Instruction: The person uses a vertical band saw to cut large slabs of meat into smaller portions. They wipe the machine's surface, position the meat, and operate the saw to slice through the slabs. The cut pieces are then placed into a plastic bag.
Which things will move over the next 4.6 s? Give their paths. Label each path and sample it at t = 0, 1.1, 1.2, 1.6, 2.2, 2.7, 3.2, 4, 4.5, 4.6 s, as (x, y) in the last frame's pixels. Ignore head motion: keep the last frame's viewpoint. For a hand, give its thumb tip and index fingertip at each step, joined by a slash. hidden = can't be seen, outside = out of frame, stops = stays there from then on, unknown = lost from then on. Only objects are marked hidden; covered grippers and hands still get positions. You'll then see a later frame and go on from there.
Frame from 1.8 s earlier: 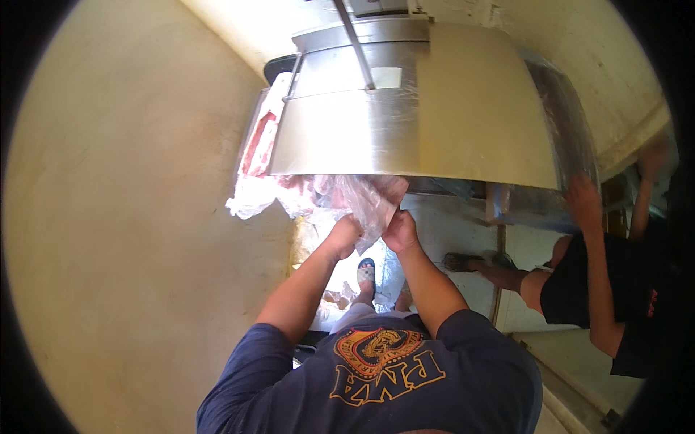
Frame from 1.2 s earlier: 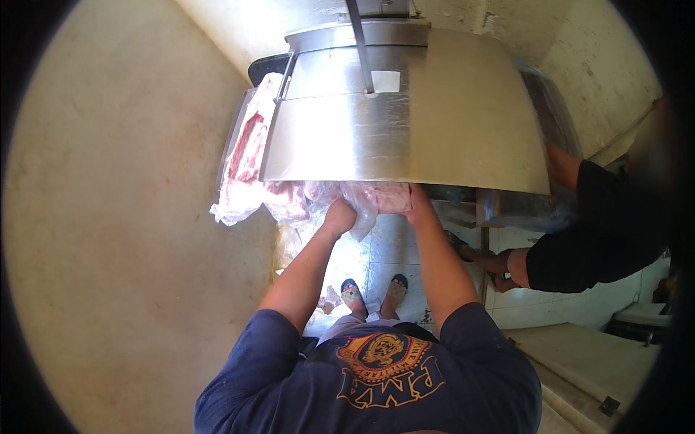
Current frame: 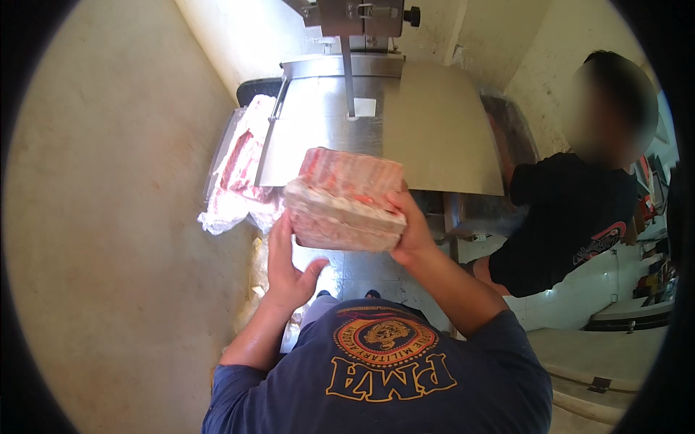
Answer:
slab of pork ribs: (347, 201) (283, 149) stops
white paper label: (365, 107) (365, 112) (364, 112) (362, 112) (384, 102) (345, 240) (241, 334) hidden hidden hidden
left hand: (324, 256)/(285, 211) (263, 186)/(236, 164) (259, 185)/(233, 162) (241, 184)/(220, 165) (223, 192)/(204, 177) (311, 260)/(307, 226) (240, 340)/(227, 339) (242, 107)/(244, 103) (290, 73)/(293, 67) (289, 73)/(289, 70)
right hand: (391, 193)/(377, 174) (382, 118)/(386, 111) (375, 117)/(379, 109) (375, 115)/(371, 108) (398, 108)/(402, 110) (369, 242)/(366, 237) (399, 249)/(392, 241) (414, 92)/(417, 85) (424, 91)/(430, 89) (424, 90)/(430, 89)

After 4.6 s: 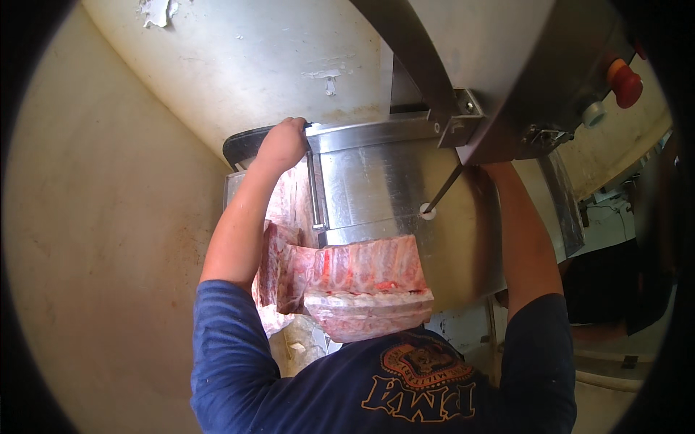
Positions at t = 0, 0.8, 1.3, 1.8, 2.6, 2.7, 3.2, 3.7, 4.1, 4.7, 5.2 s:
steel saw guide fence with black knob: (389, 131) (396, 159) (402, 194) stops
left hand: (304, 134)/(302, 128) (322, 147)/(316, 147) (323, 186)/(320, 179) (327, 189)/(321, 181) (326, 193)/(317, 181) (325, 193)/(317, 181) (316, 198)/(313, 179) (312, 199)/(318, 184) (307, 199)/(319, 180) (288, 197)/(307, 181) (319, 187)/(305, 184)
right hand: (468, 133)/(471, 128) (478, 159)/(482, 155) (491, 190)/(494, 190) (495, 191)/(496, 192) (495, 192)/(494, 187) (494, 191)/(495, 188) (493, 191)/(498, 193) (495, 193)/(496, 192) (493, 192)/(497, 194) (478, 188)/(483, 190) (477, 189)/(487, 194)

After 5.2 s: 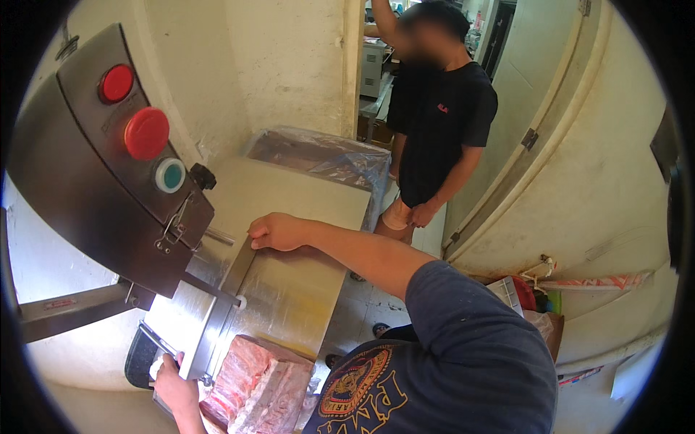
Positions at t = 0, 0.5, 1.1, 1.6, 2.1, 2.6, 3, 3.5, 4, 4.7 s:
left hand: (181, 359)/(174, 366) (179, 362)/(176, 369) (228, 424)/(210, 419) outside (265, 430)/outside (262, 431)/(240, 433) stops
right hand: (253, 248)/(263, 241) (248, 251)/(254, 245) (316, 253)/(306, 244) (309, 263)/(299, 254) (308, 258)/(298, 249) (306, 257)/(296, 249) (309, 255)/(301, 251) stops

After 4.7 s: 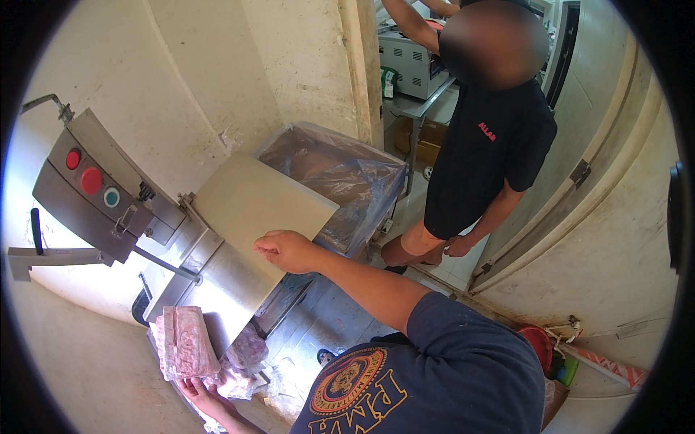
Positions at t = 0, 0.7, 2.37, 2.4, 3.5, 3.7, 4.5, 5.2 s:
left hand: (188, 377)/(179, 375) (188, 378)/(178, 376) (187, 378)/(179, 373) (188, 377)/(180, 372) (196, 376)/(180, 372) (198, 375)/(182, 373) (203, 380)/(194, 377) (199, 385)/(185, 381)
right hand: (266, 255)/(258, 250) (266, 256)/(258, 250) (259, 256)/(252, 252) (260, 255)/(252, 251) (269, 253)/(264, 245) (270, 257)/(264, 248) (276, 318)/(260, 315) (262, 271)/(251, 263)

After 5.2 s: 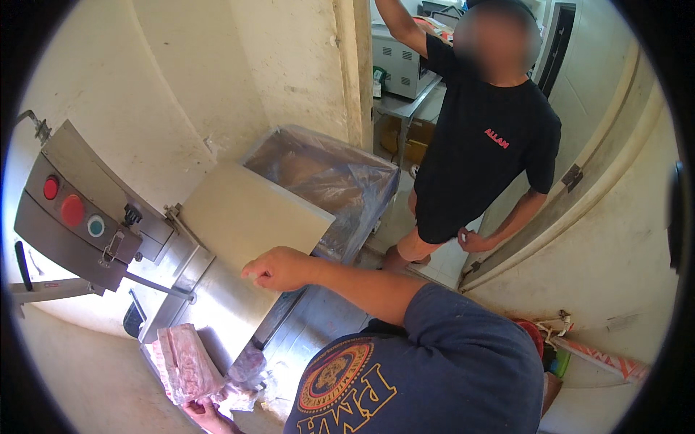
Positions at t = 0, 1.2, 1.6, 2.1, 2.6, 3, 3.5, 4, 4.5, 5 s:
slab of pork ribs: (188, 363) (181, 364) (185, 357) (161, 349) (164, 346) (167, 346) (170, 345) (177, 351) stops
left hand: (200, 394)/(185, 390) (196, 397)/(186, 394) (198, 391)/(194, 389) (187, 383)/(182, 381) (188, 378)/(182, 376) (188, 376)/(182, 375) (194, 379)/(188, 380) (199, 383)/(192, 386) (194, 377)/(187, 379) (196, 381)/(187, 382)
right hand: (260, 281)/(248, 272) (256, 279)/(243, 272) (260, 264)/(251, 258) (250, 248)/(241, 238) (249, 250)/(243, 237) (250, 253)/(245, 243) (259, 252)/(256, 244) (262, 253)/(259, 244) (274, 276)/(268, 268) (442, 354)/(441, 346)

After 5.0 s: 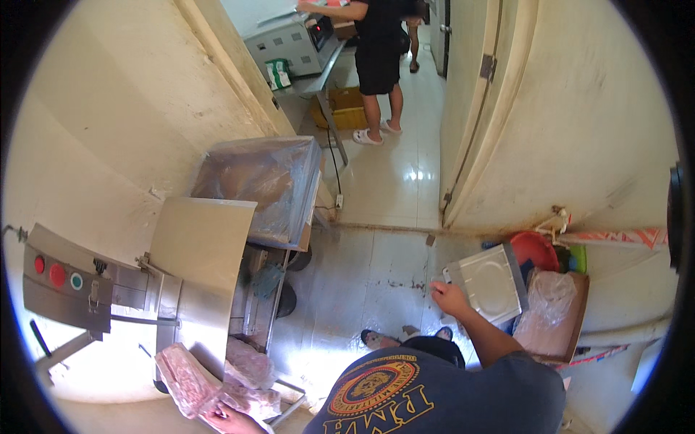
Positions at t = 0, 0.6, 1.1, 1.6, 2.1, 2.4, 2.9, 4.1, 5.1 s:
digital weighing scale: (486, 285) (486, 285) (486, 285) (486, 285) (470, 279) (469, 267) (448, 257) (448, 257) (426, 275)
left hand: (217, 404)/(211, 409) (201, 399)/(201, 398) (213, 409)/(212, 407) (216, 408)/(214, 406) (212, 407)/(210, 406) (217, 409)/(214, 408) (213, 408)/(210, 407) (211, 406)/(209, 408) unknown
right hand: (433, 294)/(430, 286) (484, 319)/(483, 311) (511, 338)/(513, 331) (484, 294)/(485, 285) (498, 292)/(500, 282) (513, 286)/(512, 273) (513, 285)/(514, 275) (514, 292)/(514, 286) (487, 251)/(480, 245)

